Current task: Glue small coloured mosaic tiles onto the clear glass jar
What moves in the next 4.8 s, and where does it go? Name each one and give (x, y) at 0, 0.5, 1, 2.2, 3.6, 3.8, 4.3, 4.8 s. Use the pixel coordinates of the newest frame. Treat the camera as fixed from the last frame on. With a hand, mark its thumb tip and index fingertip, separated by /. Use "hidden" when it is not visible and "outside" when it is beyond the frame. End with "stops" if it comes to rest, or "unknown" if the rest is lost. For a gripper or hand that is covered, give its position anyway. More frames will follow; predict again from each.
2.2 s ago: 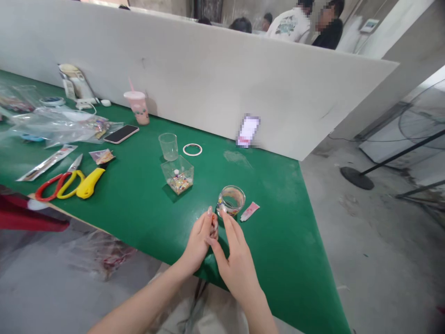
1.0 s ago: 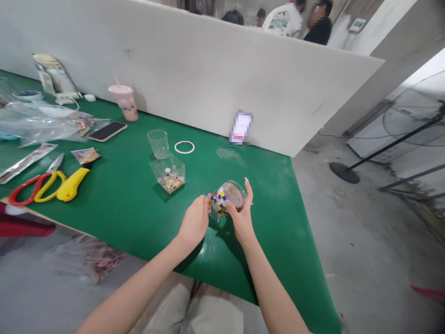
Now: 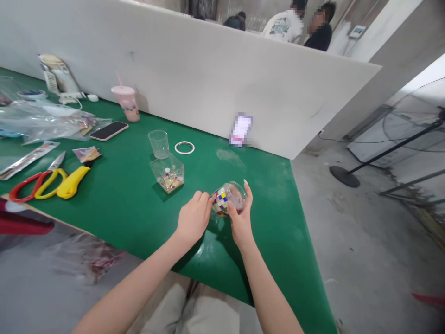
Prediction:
clear glass jar with mosaic tiles: (227, 200) (221, 204) (222, 204) (227, 207) (231, 212) (231, 212) (232, 211) (234, 208)
left hand: (211, 199)/(208, 208) (200, 193)/(198, 185) (208, 199)/(207, 186) (204, 194)/(214, 186) (216, 212)/(216, 192) (226, 219)/(215, 191) (187, 201)/(187, 215) (187, 199)/(185, 216)
right hand: (227, 202)/(245, 184) (233, 200)/(239, 185) (237, 200)/(239, 185) (248, 198)/(247, 185) (251, 196)/(245, 183) (251, 197)/(242, 184) (254, 194)/(241, 182) (255, 193)/(244, 181)

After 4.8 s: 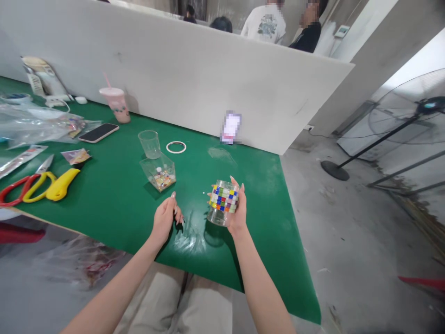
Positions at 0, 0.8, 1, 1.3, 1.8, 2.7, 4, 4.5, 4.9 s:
left hand: (177, 196)/(176, 212) (182, 197)/(182, 211) (174, 198)/(171, 218) (164, 223)/(160, 236) (145, 253)/(138, 265) (170, 217)/(163, 205) (228, 204)/(213, 179) stops

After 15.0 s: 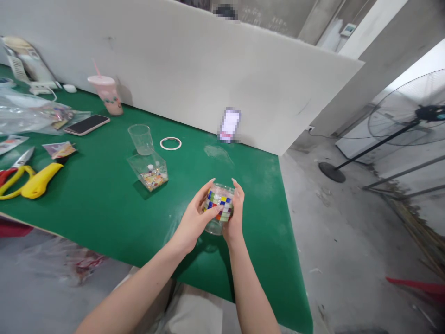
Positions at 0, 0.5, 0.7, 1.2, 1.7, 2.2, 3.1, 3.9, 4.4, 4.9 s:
clear glass jar with mosaic tiles: (219, 207) (220, 206) (220, 206) (216, 206) (220, 205) (230, 201) (222, 200) (201, 188) (208, 186) (209, 182)
left hand: (222, 205)/(214, 181) (225, 199)/(213, 177) (225, 198)/(214, 179) (216, 191)/(214, 179) (188, 183)/(196, 178) (191, 197)/(190, 194) (201, 192)/(194, 195) (185, 162)/(181, 175) (196, 174)/(187, 187) (201, 186)/(194, 198)
right hand: (234, 193)/(233, 182) (241, 193)/(237, 181) (240, 193)/(237, 183) (234, 192)/(234, 182) (238, 188)/(228, 184) (251, 190)/(244, 182) (220, 197)/(245, 180) (191, 190)/(217, 171) (203, 191)/(224, 171) (199, 197)/(198, 186)

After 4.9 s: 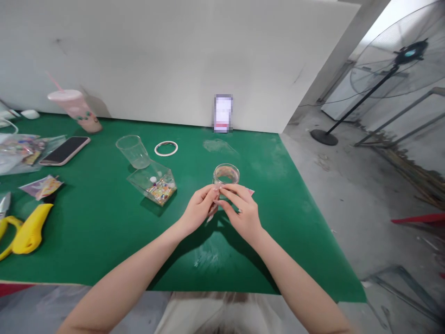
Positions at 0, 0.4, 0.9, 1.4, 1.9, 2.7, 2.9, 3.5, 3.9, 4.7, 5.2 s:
pink glue tube: (251, 193) (251, 193) (251, 193) (251, 193) (251, 193) (251, 193) (246, 201) (271, 180) (249, 189) (252, 195) (253, 194)
small pale mosaic tile: (218, 187) (218, 187) (215, 185) (213, 183) (215, 186) (220, 190) (222, 191) (221, 189) (226, 191) (230, 196) (227, 196)
left hand: (222, 187)/(216, 202) (222, 185)/(217, 199) (219, 183)/(216, 200) (214, 180)/(213, 200) (217, 181)/(215, 205) (221, 187)/(217, 212) (224, 189)/(219, 211) (224, 188)/(216, 207) (227, 188)/(222, 208) (230, 193)/(227, 214) (228, 192)/(227, 213)
right hand: (222, 199)/(217, 188) (225, 201)/(216, 186) (224, 203)/(215, 185) (226, 205)/(212, 185) (226, 193)/(250, 165) (242, 189)/(256, 198) (237, 194)/(251, 210) (269, 171)/(254, 183) (250, 182)/(239, 190) (241, 188)/(245, 201) (241, 188)/(245, 201)

